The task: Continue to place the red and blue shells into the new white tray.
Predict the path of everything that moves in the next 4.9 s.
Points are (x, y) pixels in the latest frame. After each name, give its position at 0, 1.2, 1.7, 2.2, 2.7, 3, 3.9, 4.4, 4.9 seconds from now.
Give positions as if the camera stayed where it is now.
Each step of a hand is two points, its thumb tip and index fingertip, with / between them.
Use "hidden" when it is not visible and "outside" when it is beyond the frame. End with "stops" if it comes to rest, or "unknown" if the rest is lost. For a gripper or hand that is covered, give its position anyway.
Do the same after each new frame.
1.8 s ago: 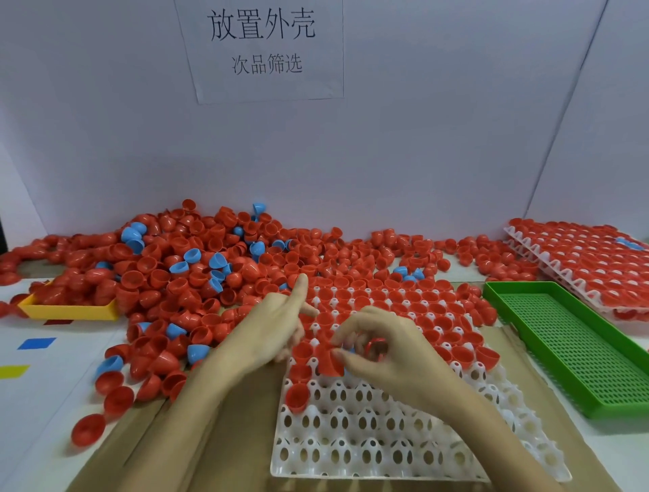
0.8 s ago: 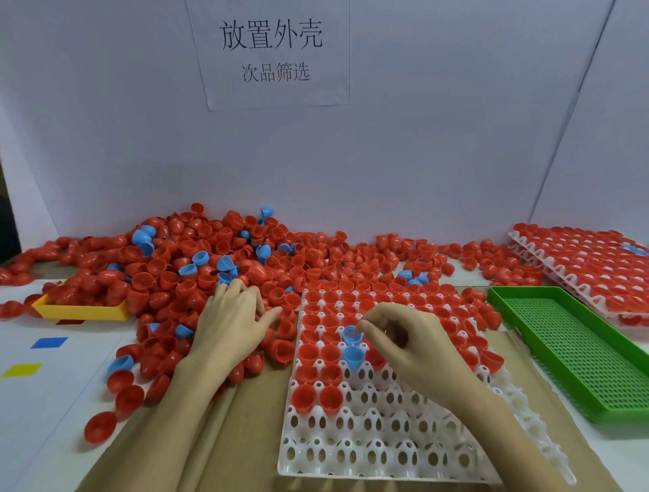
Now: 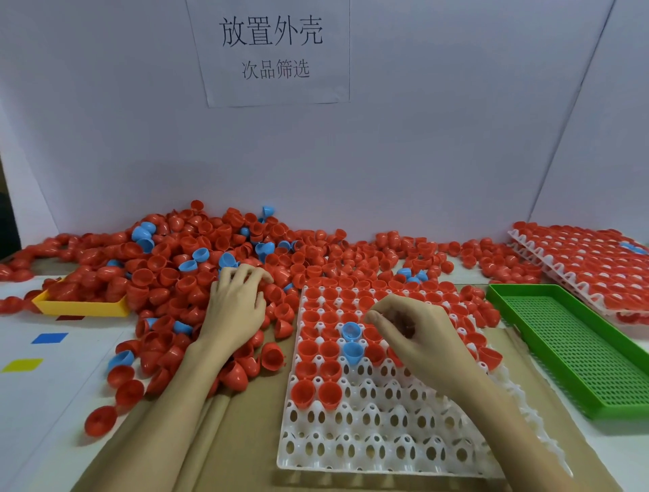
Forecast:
red hinged shell: hidden (359, 324) (350, 331) (357, 388) stops
red hinged shell: hidden hidden hidden hidden hidden hidden (334, 307) (363, 325) (358, 339)
left hand: (259, 294)/(268, 280) (364, 308)/(369, 313) (341, 289)/(339, 344) (282, 294)/(274, 294) (277, 280)/(275, 284) (252, 267)/(260, 273) (337, 312)/(341, 308) (359, 336)/(362, 326) (373, 361)/(370, 312)
right hand: (370, 317)/(367, 326) (364, 313)/(361, 316) (355, 334)/(351, 326) (348, 379)/(350, 376) (365, 327)/(374, 352) (369, 321)/(386, 349) (385, 303)/(369, 277) (372, 322)/(364, 311) (361, 332)/(362, 321)

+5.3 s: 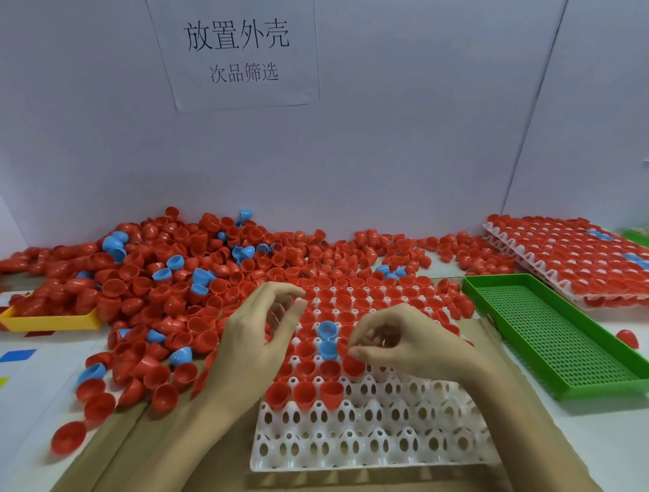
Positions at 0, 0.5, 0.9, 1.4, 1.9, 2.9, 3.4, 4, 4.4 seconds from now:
red hinged shell: (353, 360) (359, 388) (357, 383) stops
red hinged shell: hidden hidden hidden hidden hidden (346, 319) (350, 327) (383, 384) (382, 382)
left hand: (303, 306)/(305, 296) (309, 342)/(310, 332) (281, 260)/(283, 278) (285, 264)/(284, 253) (260, 254)/(262, 241) (344, 312)/(338, 293) (366, 347)/(356, 309) (253, 309)/(248, 293) (252, 311)/(260, 285)
right hand: (352, 349)/(350, 353) (353, 385)/(354, 375) (370, 300)/(375, 334) (368, 300)/(374, 330) (375, 295)/(376, 326) (354, 315)/(347, 301) (355, 327)/(352, 314) (381, 380)/(372, 370) (380, 287)/(379, 302)

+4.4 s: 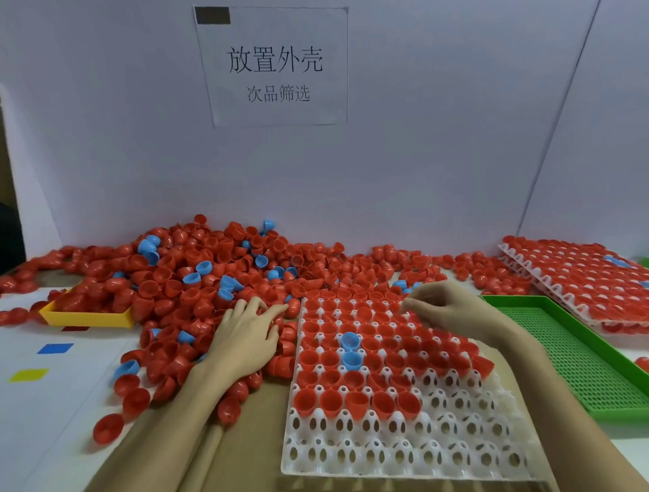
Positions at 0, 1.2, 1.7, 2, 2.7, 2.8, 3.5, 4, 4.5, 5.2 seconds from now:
red hinged shell: hidden (340, 322) (352, 323) (378, 326) (432, 398) (428, 393) stops
red hinged shell: hidden hidden hidden hidden hidden hidden hidden hidden (309, 261) (374, 306)
left hand: (276, 317)/(285, 293) (340, 302)/(347, 321) (383, 347)/(349, 330) (366, 325)/(360, 325) (248, 313)/(246, 300) (249, 312)/(244, 302) (261, 304)/(261, 291) (324, 274)/(325, 262) (320, 262)/(318, 253) (353, 282)/(373, 295)
right hand: (404, 301)/(402, 316) (365, 325)/(348, 314) (362, 328)/(364, 317) (389, 326)/(385, 318) (429, 395)/(420, 388) (427, 378)/(424, 376) (417, 291)/(409, 311) (418, 292)/(412, 312) (425, 291)/(417, 311) (384, 321)/(378, 300)

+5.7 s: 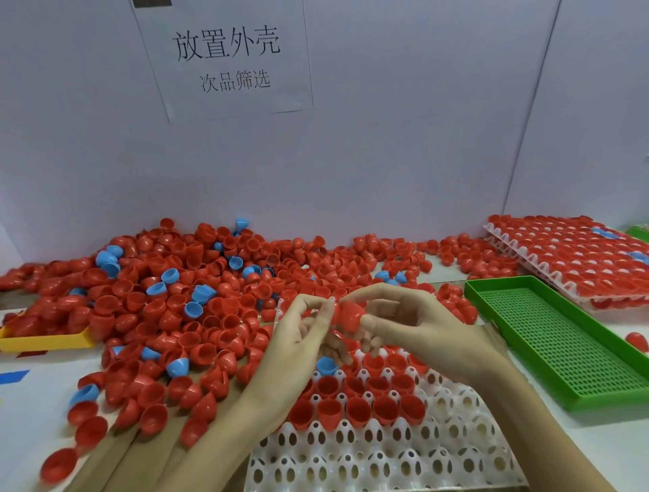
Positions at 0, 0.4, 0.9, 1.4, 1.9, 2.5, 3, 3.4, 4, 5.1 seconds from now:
red hinged shell: (347, 317) (359, 339) (436, 400) (430, 394) stops
red hinged shell: hidden hidden hidden hidden hidden (314, 273) (363, 334) (348, 330) (350, 325) (454, 396)
left hand: (332, 303)/(343, 309) (349, 314)/(341, 290) (286, 290)/(298, 304) (242, 298)/(251, 296) (281, 285)/(274, 274) (320, 270)/(325, 271) (352, 353)/(359, 352) (348, 338)/(338, 316) (354, 329)/(354, 313) (429, 488)/(395, 468)
right hand: (364, 316)/(347, 301) (358, 340)/(350, 332) (431, 398)/(423, 389) (404, 301)/(400, 318) (407, 279)/(396, 303) (422, 269)/(407, 302) (369, 329)/(358, 308) (373, 321)/(358, 308) (365, 322)/(363, 332) (451, 396)/(441, 386)

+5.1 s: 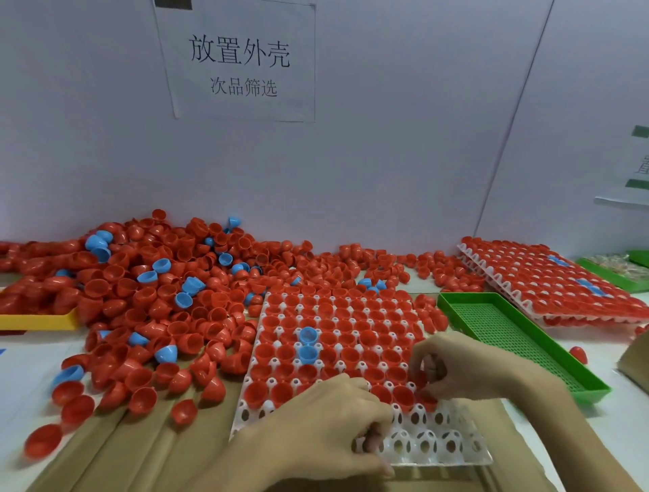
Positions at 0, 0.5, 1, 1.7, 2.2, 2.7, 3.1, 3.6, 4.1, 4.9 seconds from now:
red hinged shell: hidden hidden hidden (218, 286) (318, 327) (326, 327) (312, 324) (323, 336) (449, 374) (449, 385)
right hand: (421, 392)/(414, 382) (401, 282)/(389, 296) (426, 269)/(411, 277) (422, 269)/(401, 279) (371, 316)/(354, 299) (339, 333)/(344, 333) (334, 329)/(324, 316) (336, 334)/(327, 329) (452, 372)/(443, 370) (402, 331)/(401, 332)

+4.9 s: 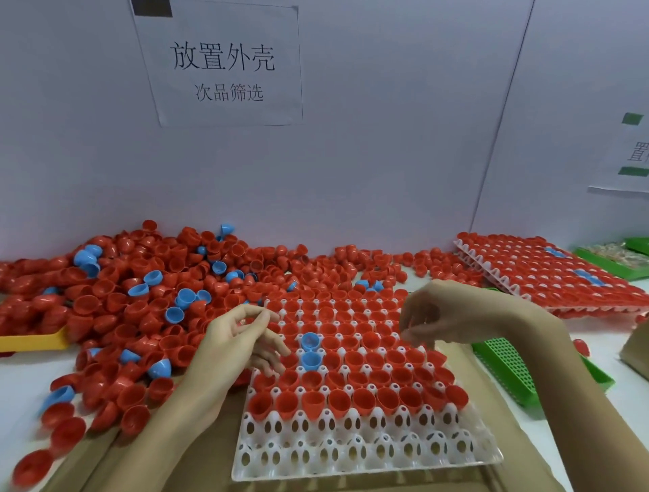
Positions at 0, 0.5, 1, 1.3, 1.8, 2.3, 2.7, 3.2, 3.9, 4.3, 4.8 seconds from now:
red hinged shell: hidden hidden hidden (236, 294) (322, 341) (312, 335) (315, 339) (304, 398) (254, 446) stops
left hand: (270, 312)/(279, 319) (223, 325)/(223, 303) (230, 296)/(224, 291) (240, 299)/(236, 287) (322, 350)/(312, 301) (304, 330)/(316, 318) (313, 345)/(315, 342) (254, 311)/(267, 309) (225, 327)/(225, 308) (235, 340)/(226, 313) (246, 324)/(239, 307)
right hand: (401, 334)/(399, 335) (378, 284)/(371, 306) (382, 284)/(373, 307) (386, 285)/(377, 307) (338, 325)/(323, 316) (324, 336)/(326, 334) (318, 339)/(313, 338) (298, 390)/(293, 392) (275, 391)/(286, 401) (353, 303)/(348, 322) (352, 313)/(347, 330)

